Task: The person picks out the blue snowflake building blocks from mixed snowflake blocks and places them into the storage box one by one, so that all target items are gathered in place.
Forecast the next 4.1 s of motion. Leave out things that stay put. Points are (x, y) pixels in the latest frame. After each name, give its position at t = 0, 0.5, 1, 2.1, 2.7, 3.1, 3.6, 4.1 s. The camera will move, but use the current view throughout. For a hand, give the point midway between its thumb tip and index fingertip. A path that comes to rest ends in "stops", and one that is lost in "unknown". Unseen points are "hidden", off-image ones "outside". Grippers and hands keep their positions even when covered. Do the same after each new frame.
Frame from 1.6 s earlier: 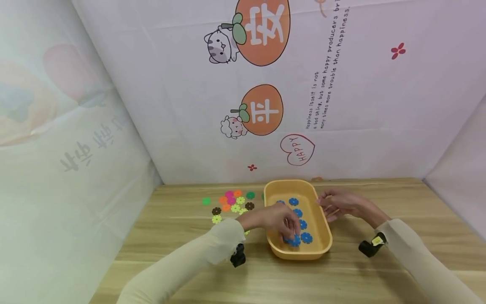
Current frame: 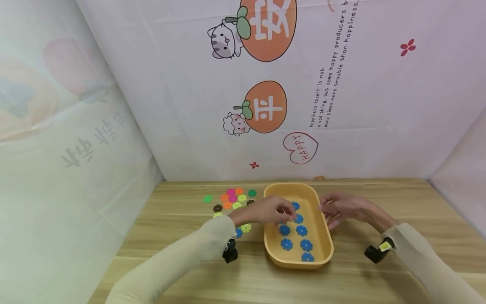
yellow plastic storage box: (298, 226) (295, 233) stops
blue snowflake block: (238, 232) (238, 232) (238, 232) (235, 229) (249, 208) (277, 218) (289, 252) (288, 268)
left hand: (298, 220) (262, 201) (247, 225) (244, 227) (254, 207) (281, 215) (294, 246) (293, 261)
right hand: (323, 211) (324, 218) stops

